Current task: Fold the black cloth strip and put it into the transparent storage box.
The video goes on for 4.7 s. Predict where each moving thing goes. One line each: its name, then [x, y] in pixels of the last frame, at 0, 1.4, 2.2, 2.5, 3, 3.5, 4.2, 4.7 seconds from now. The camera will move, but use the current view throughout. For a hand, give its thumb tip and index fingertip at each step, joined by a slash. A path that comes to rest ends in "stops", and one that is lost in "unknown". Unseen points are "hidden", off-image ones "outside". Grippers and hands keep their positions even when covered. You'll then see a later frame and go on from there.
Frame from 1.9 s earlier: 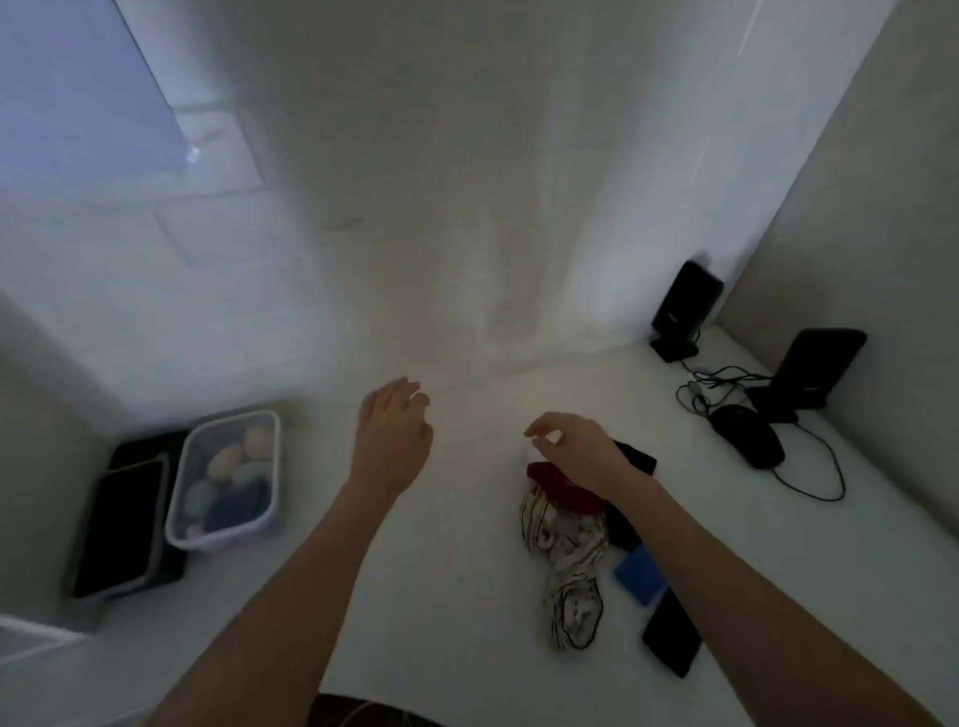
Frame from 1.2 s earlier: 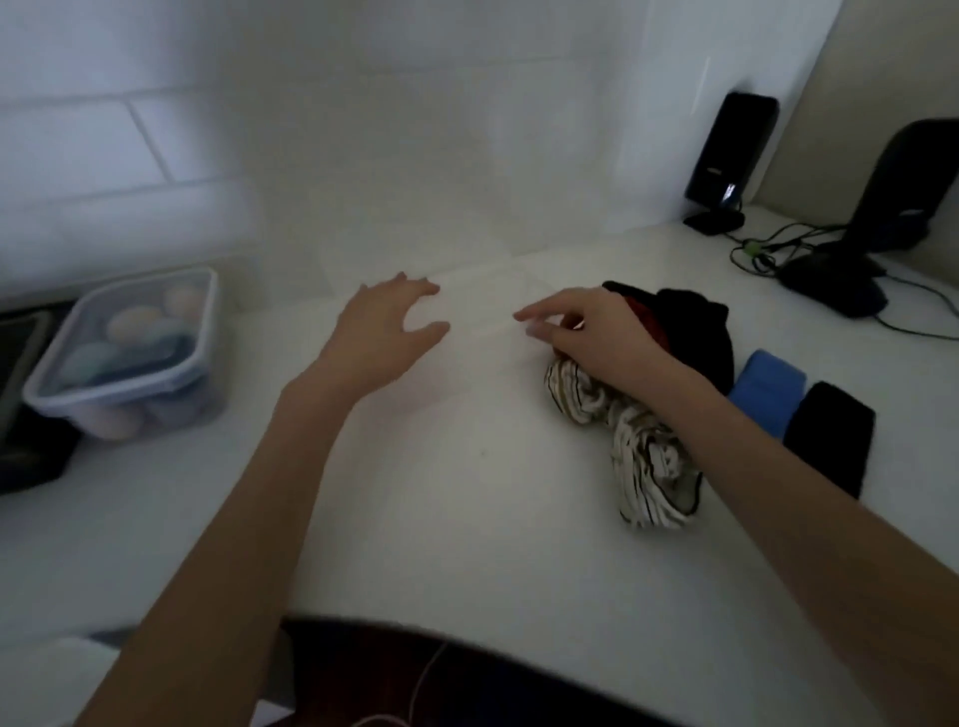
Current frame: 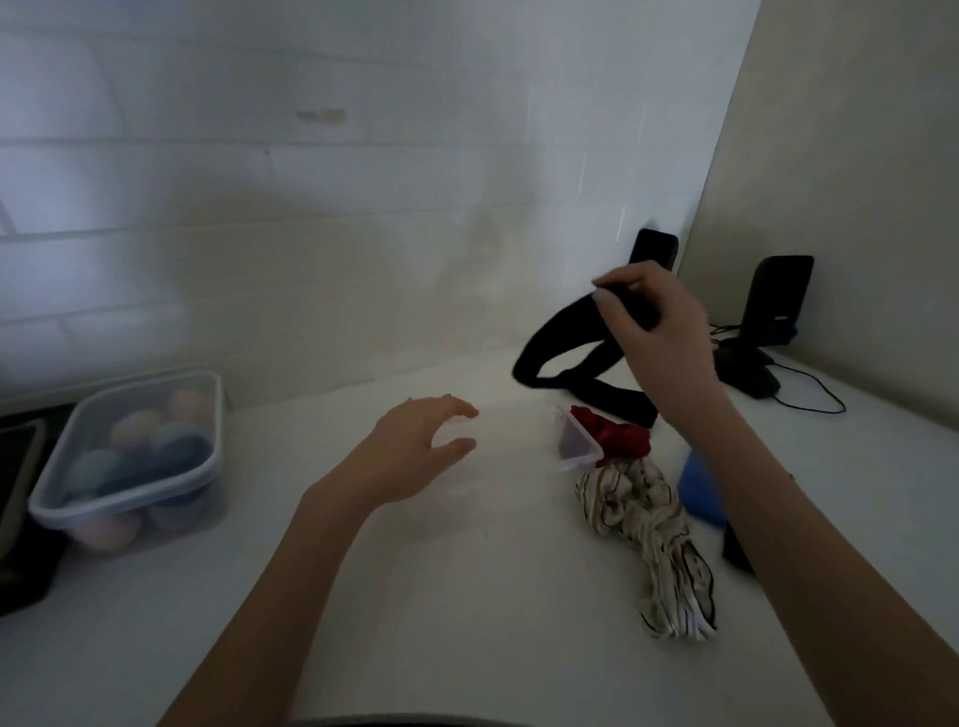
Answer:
black cloth strip: [577, 333] [468, 371] [471, 369] [473, 384] [473, 379] [471, 385] [468, 401] [463, 426]
left hand: [472, 432]/[480, 410] [468, 364]/[470, 344] [476, 367]/[491, 373] [465, 372]/[494, 367] [482, 389]/[488, 356] [487, 398]/[477, 365] [472, 404]/[460, 385] [467, 395]/[450, 396]
right hand: [600, 293]/[596, 286] [466, 365]/[467, 334] [476, 360]/[461, 335] [490, 375]/[454, 346] [491, 371]/[449, 359] [475, 358]/[465, 352] [466, 396]/[493, 384] [465, 423]/[453, 413]

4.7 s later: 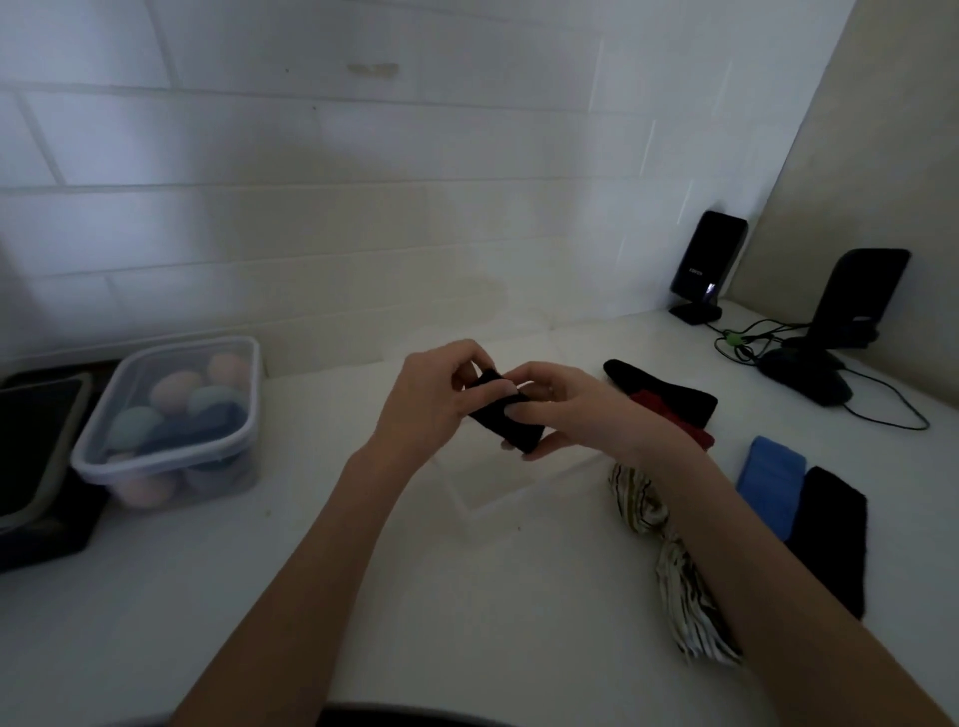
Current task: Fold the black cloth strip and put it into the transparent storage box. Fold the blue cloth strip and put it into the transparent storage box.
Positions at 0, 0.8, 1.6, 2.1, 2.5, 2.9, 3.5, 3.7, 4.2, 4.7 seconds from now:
black cloth strip: [503, 412] [462, 496] [468, 500] [471, 499] [469, 505] [469, 505] [467, 505] [466, 506] [469, 507] [486, 524]
blue cloth strip: [772, 483] [772, 483] [772, 483] [772, 483] [772, 483] [772, 483] [772, 483] [772, 483] [772, 483] [766, 463]
left hand: [509, 380]/[491, 379] [435, 424]/[439, 428] [443, 427]/[444, 432] [443, 435]/[444, 434] [437, 438]/[443, 438] [434, 438]/[442, 437] [436, 436]/[443, 440] [436, 435]/[445, 441] [438, 440]/[447, 442] [450, 437]/[458, 434]
right hand: [505, 409]/[493, 397] [472, 480]/[464, 456] [454, 493]/[436, 464] [454, 494]/[439, 447] [466, 500]/[436, 472] [466, 495]/[454, 487] [466, 502]/[448, 467] [464, 503]/[443, 467] [467, 489]/[470, 454] [719, 484]/[742, 457]

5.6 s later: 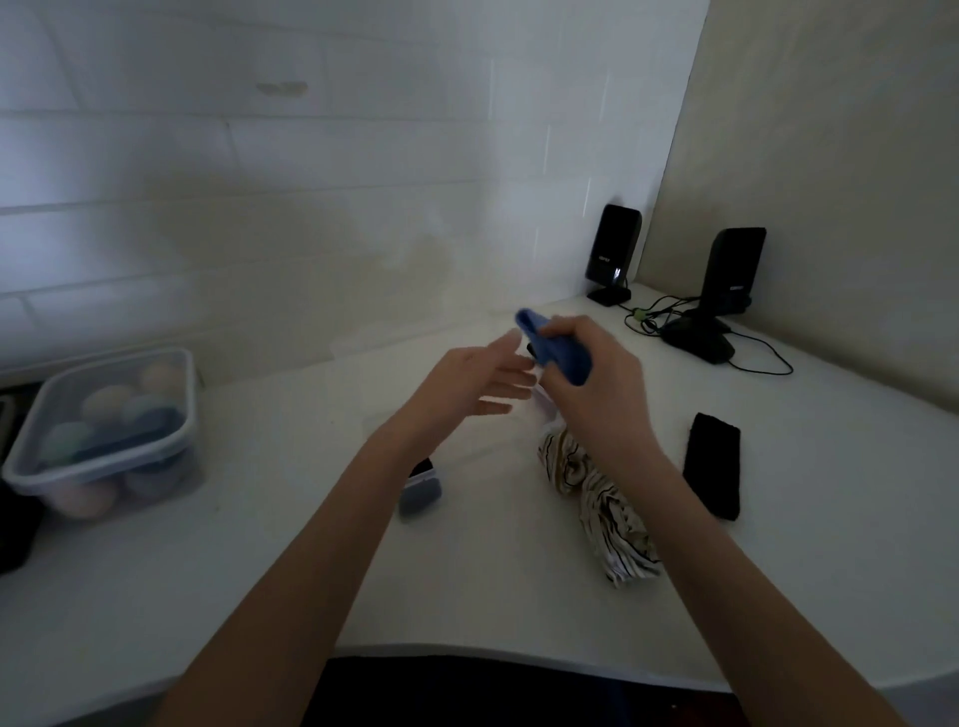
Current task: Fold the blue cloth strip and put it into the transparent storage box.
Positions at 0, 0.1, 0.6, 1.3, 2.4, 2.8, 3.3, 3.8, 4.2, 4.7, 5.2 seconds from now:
blue cloth strip: [554, 348] [522, 356] [476, 362] [472, 373] [483, 393] [477, 387] [468, 417] [449, 464] [446, 468] stops
left hand: [521, 333]/[537, 368] [513, 322]/[535, 347] [483, 362]/[480, 328] [428, 333]/[477, 360] [475, 395]/[499, 367] [486, 391]/[488, 379] [395, 354]/[415, 382] [408, 437]/[422, 426] [396, 446]/[426, 422] [399, 450]/[418, 437] [429, 440]/[411, 448]
right hand: [541, 363]/[538, 326] [496, 364]/[491, 331] [496, 338]/[510, 333] [474, 398]/[468, 370] [470, 369]/[468, 349] [478, 351]/[464, 348] [463, 381]/[478, 377] [451, 442]/[438, 439] [455, 460]/[433, 443] [447, 463]/[427, 442] [446, 464]/[429, 448]

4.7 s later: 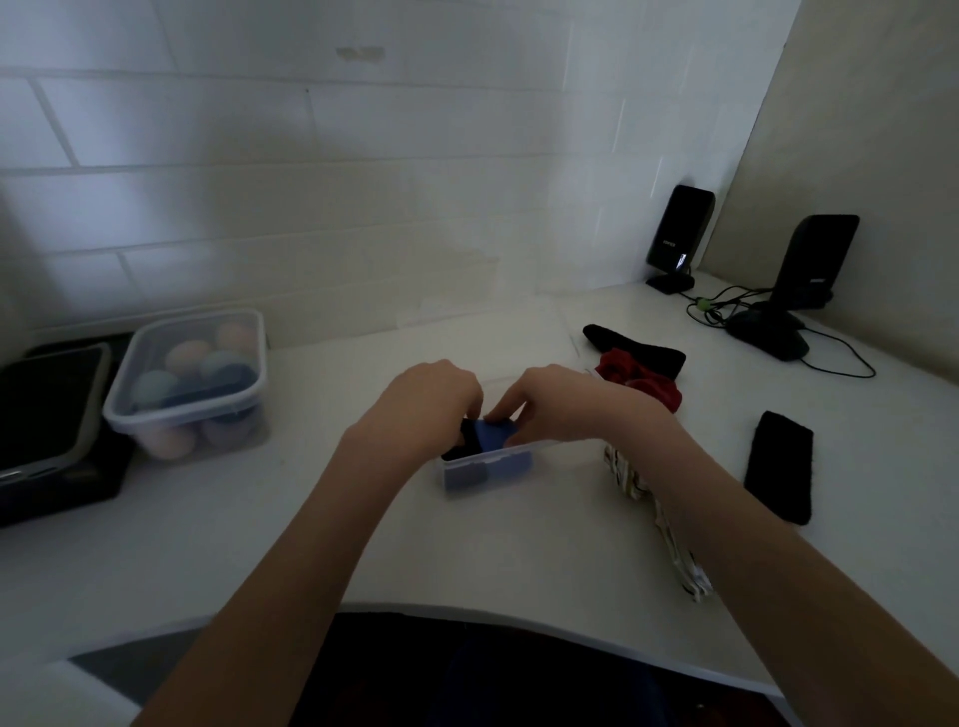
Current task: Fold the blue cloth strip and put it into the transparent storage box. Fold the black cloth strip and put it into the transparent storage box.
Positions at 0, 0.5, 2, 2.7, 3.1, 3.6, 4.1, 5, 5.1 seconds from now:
black cloth strip: [635, 349] [635, 349] [600, 290] [526, 297] [526, 308] [533, 266] [495, 301] [518, 306] [519, 311]
left hand: [454, 422]/[472, 411] [486, 415]/[466, 421] [532, 324]/[536, 277] [513, 282]/[542, 289] [533, 315]/[542, 300] [512, 296]/[485, 287] [493, 291]/[508, 294] [509, 320]/[537, 304] [503, 322]/[534, 317]
right hand: [502, 438]/[482, 417] [500, 439]/[483, 422] [611, 263]/[615, 267] [534, 283]/[532, 225] [539, 257]/[552, 232] [535, 266]/[537, 233] [507, 325]/[489, 308] [517, 287]/[505, 267] [521, 289]/[507, 275]

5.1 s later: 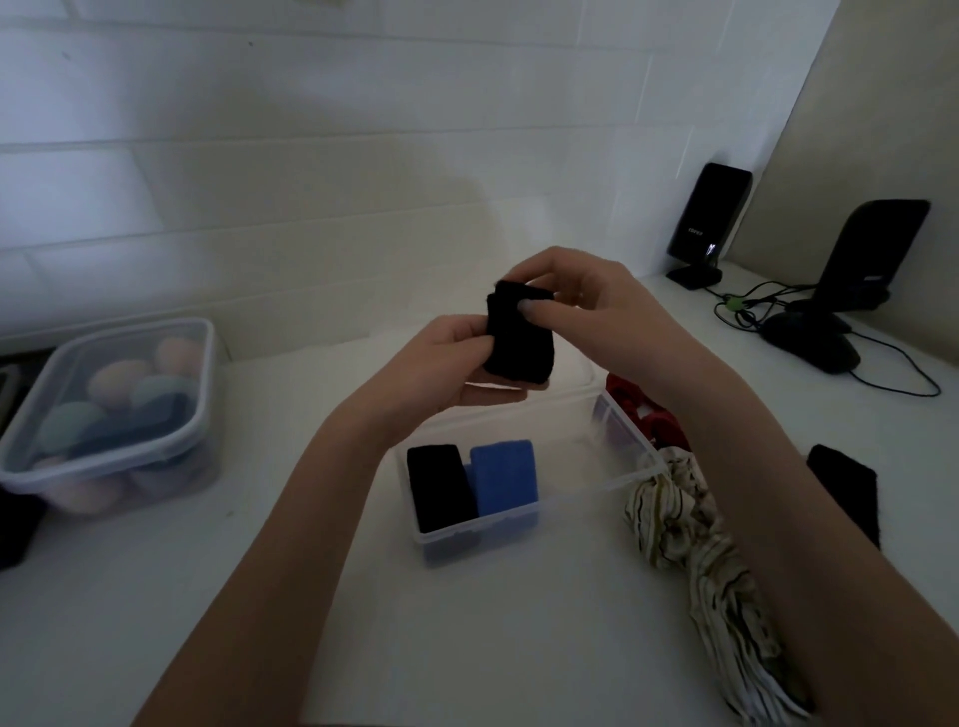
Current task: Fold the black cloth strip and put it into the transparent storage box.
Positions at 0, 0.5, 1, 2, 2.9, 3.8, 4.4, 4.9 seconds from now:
black cloth strip: [518, 333] [553, 407] [548, 465] [538, 481] [537, 498] [541, 539] stops
left hand: [500, 342]/[538, 335] [533, 430]/[517, 416] [504, 470]/[502, 435] [485, 450]/[498, 433] [498, 461]/[529, 463] [503, 441]/[506, 445] [504, 439]/[504, 436] [496, 437]/[478, 443]
right hand: [522, 302]/[504, 284] [549, 364]/[550, 348] [539, 432]/[539, 419] [536, 479]/[510, 438] [532, 493]/[509, 463] [518, 491]/[503, 473] [522, 486]/[503, 466] [518, 475]/[513, 444]

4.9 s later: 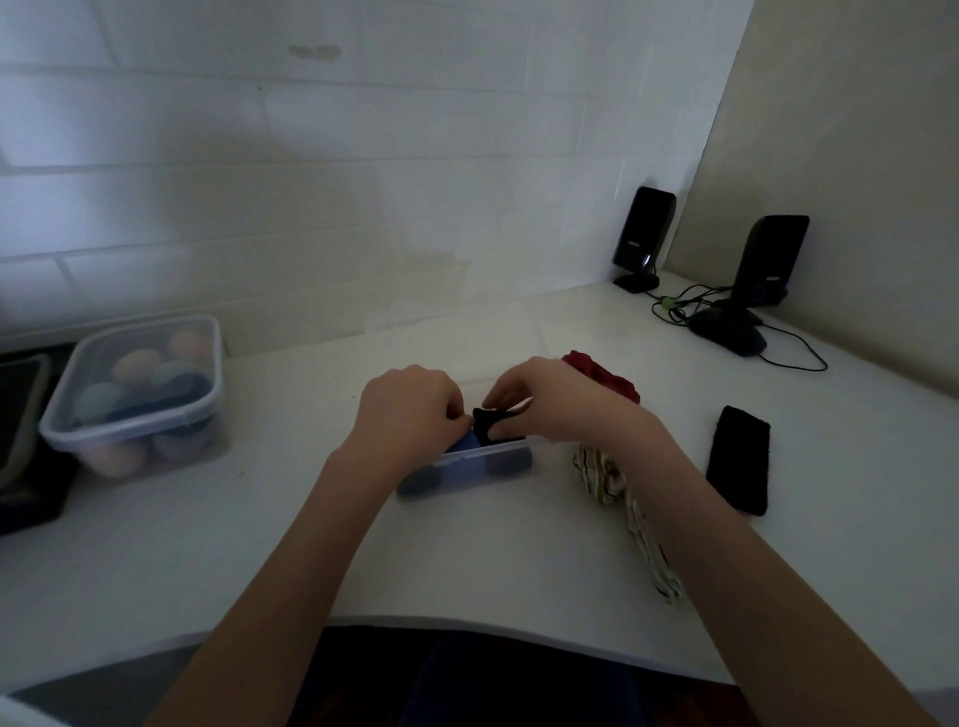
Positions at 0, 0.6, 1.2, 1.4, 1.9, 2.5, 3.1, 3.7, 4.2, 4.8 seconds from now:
black cloth strip: [739, 459] [739, 459] [650, 373] [589, 369] [557, 380] [567, 364] [534, 380] [570, 365] [574, 366] [559, 367]
left hand: [467, 402]/[452, 411] [466, 369]/[447, 395] [533, 359]/[527, 377] [593, 353]/[601, 366] [547, 365]/[574, 362] [560, 369]/[540, 347] [527, 357]/[547, 347] [548, 385]/[563, 352] [545, 394]/[570, 376] [538, 347]/[542, 373]
right hand: [486, 431]/[482, 410] [644, 443]/[658, 412] [633, 378]/[621, 318] [566, 370]/[562, 307] [569, 360]/[557, 337] [564, 362]/[567, 347] [542, 419]/[534, 388] [576, 338]/[582, 361] [581, 335]/[594, 340] [566, 323]/[569, 321]

